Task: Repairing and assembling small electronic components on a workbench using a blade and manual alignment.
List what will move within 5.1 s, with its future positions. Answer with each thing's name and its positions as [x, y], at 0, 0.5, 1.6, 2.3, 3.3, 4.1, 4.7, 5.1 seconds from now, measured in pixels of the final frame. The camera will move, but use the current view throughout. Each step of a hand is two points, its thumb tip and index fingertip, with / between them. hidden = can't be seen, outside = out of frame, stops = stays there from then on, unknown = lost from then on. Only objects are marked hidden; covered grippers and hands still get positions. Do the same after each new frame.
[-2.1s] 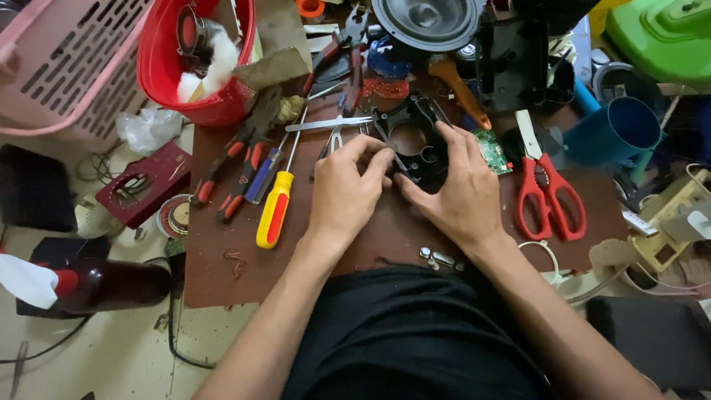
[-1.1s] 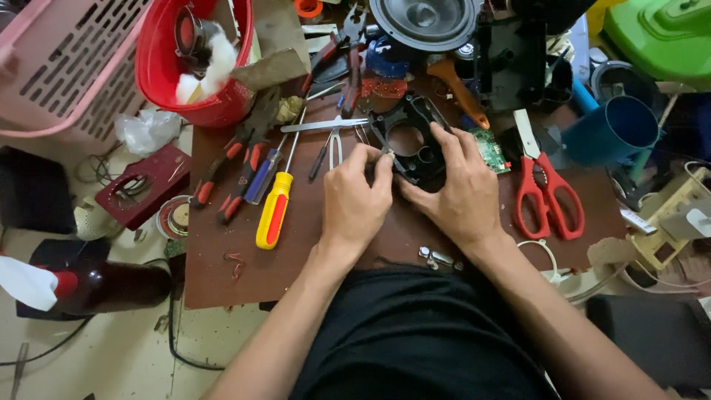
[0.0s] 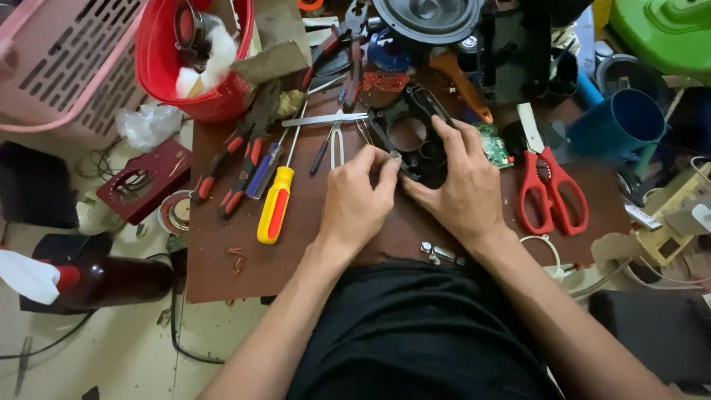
small razor blade: [394, 156] [395, 160] hidden hidden [388, 147] [363, 123] stops
left hand: [399, 162]/[394, 167] [398, 163]/[392, 166] [390, 158]/[386, 165] [397, 164]/[393, 167] [387, 152]/[385, 160] [363, 127]/[364, 135] [360, 129]/[360, 136] [361, 133]/[360, 139]

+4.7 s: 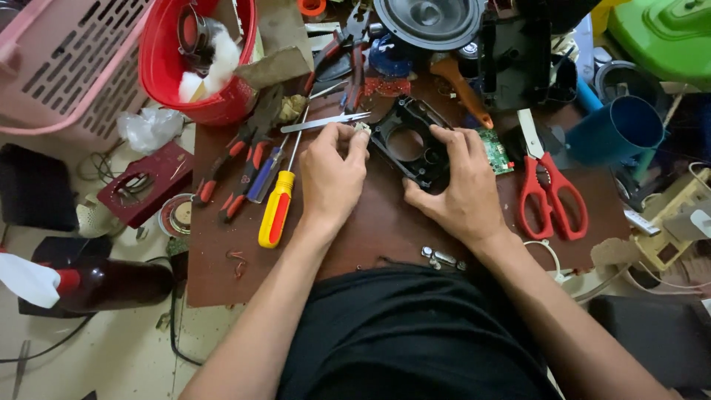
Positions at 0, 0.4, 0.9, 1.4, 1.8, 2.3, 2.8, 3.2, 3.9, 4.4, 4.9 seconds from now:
small razor blade: [363, 129] [365, 131] [367, 132] [367, 131] [366, 132] [367, 133] [373, 138] [371, 135] [372, 138] [374, 138] [362, 128]
left hand: [363, 133]/[363, 140] [364, 137]/[363, 143] [364, 137]/[362, 142] [365, 136]/[365, 144] [365, 137]/[365, 143] [367, 140]/[365, 145] [372, 142]/[370, 148] [370, 140]/[368, 146] [373, 143]/[369, 150] [375, 144]/[373, 151] [362, 135]/[365, 141]

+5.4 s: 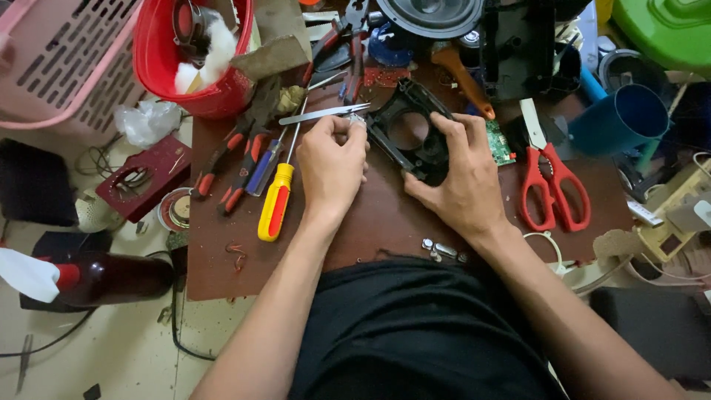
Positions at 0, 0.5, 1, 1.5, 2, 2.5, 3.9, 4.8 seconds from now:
small razor blade: [358, 120] [362, 129] hidden hidden hidden hidden [385, 138] [395, 147]
left hand: [360, 126]/[366, 134] [365, 139]/[369, 148] [381, 157]/[384, 164] [395, 177]/[398, 185] [377, 148]/[382, 156] [392, 166]/[397, 177] [387, 139]/[388, 150] [396, 152]/[395, 159]
right hand: [407, 176]/[432, 113] [406, 174]/[430, 117] [402, 172]/[432, 118] [404, 172]/[434, 116] [406, 170]/[436, 115] [411, 173]/[438, 111] [408, 164]/[451, 108] [405, 169]/[449, 101]

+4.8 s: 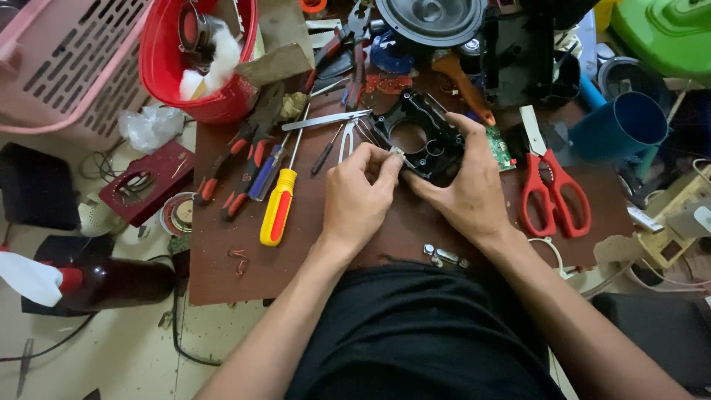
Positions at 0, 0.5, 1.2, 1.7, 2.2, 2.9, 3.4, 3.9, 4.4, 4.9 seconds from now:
black plastic speaker housing: [419, 137] [417, 136] [417, 137] [416, 137] [415, 144] [421, 147] [407, 135] [405, 143] stops
small razor blade: [397, 153] [392, 150] [375, 133] [385, 146] [360, 137] [334, 134] [416, 165] [366, 134] [361, 148] [364, 151]
thin pointed metal tweezers: [368, 133] [368, 133] [368, 133] [368, 133] [368, 133] [368, 133] [368, 133] [367, 162] [367, 185] [362, 203]
left hand: [397, 158]/[396, 165] [394, 155]/[391, 163] [378, 137]/[378, 148] [387, 150]/[384, 156] [362, 142]/[362, 154] [334, 136]/[344, 141] [418, 169]/[417, 169] [369, 136]/[374, 142] [357, 152]/[363, 152] [362, 153]/[362, 156]
right hand: [406, 175]/[449, 108] [404, 175]/[448, 110] [406, 176]/[447, 110] [407, 177]/[446, 108] [413, 164]/[445, 117] [439, 159]/[446, 113] [419, 145]/[422, 112] [392, 189]/[419, 115] [395, 188]/[423, 130] [397, 185]/[421, 145]

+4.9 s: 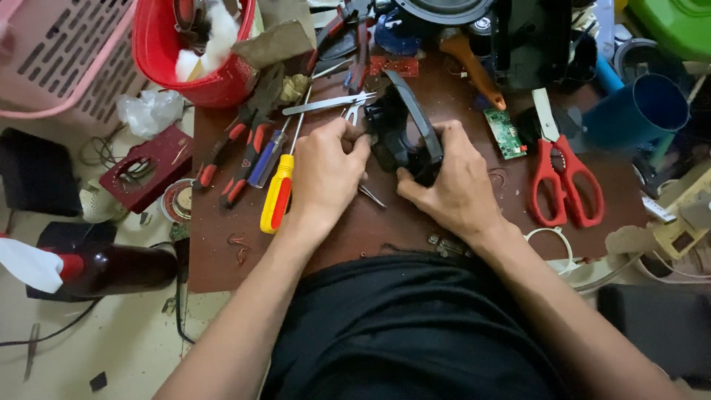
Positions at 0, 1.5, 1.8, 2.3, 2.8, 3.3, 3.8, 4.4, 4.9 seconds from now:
thin pointed metal tweezers: [364, 191] [367, 208] [366, 212] [366, 212] [366, 212] [368, 216] [372, 213] [371, 204] [369, 207]
left hand: [365, 139]/[365, 141] [375, 148]/[370, 153] [378, 152]/[373, 158] [378, 153]/[373, 157] [380, 153]/[375, 158] [378, 156]/[373, 161] [379, 157]/[380, 163] [373, 151]/[373, 156] [373, 145]/[368, 148]

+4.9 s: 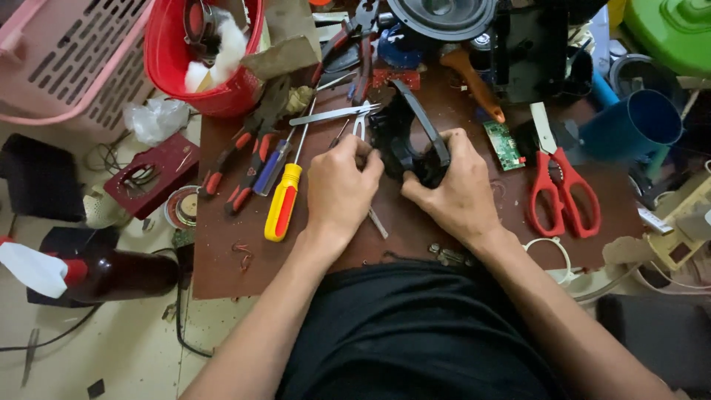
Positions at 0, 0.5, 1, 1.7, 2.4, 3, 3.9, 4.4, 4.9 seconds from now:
black plastic speaker housing: [410, 133] [432, 128] [410, 131] [410, 135] [438, 136] [435, 134] [443, 151] [439, 172] [437, 175]
small razor blade: hidden [373, 140] [379, 137] [378, 137] [402, 104] [406, 103] [406, 117] [406, 140] [409, 147]
left hand: [376, 155]/[371, 158] [371, 148]/[372, 143] [376, 144]/[378, 139] [372, 144]/[378, 148] [400, 110]/[400, 115] [404, 112]/[401, 120] [404, 125]/[404, 131] [403, 141]/[403, 146] [403, 151]/[406, 155]
right hand: [409, 174]/[434, 147] [447, 137]/[493, 92] [405, 163]/[430, 131] [394, 168]/[418, 147] [433, 151]/[436, 145] [424, 151]/[431, 140] [473, 130]/[455, 169] [455, 137]/[451, 179] [455, 139]/[449, 181]

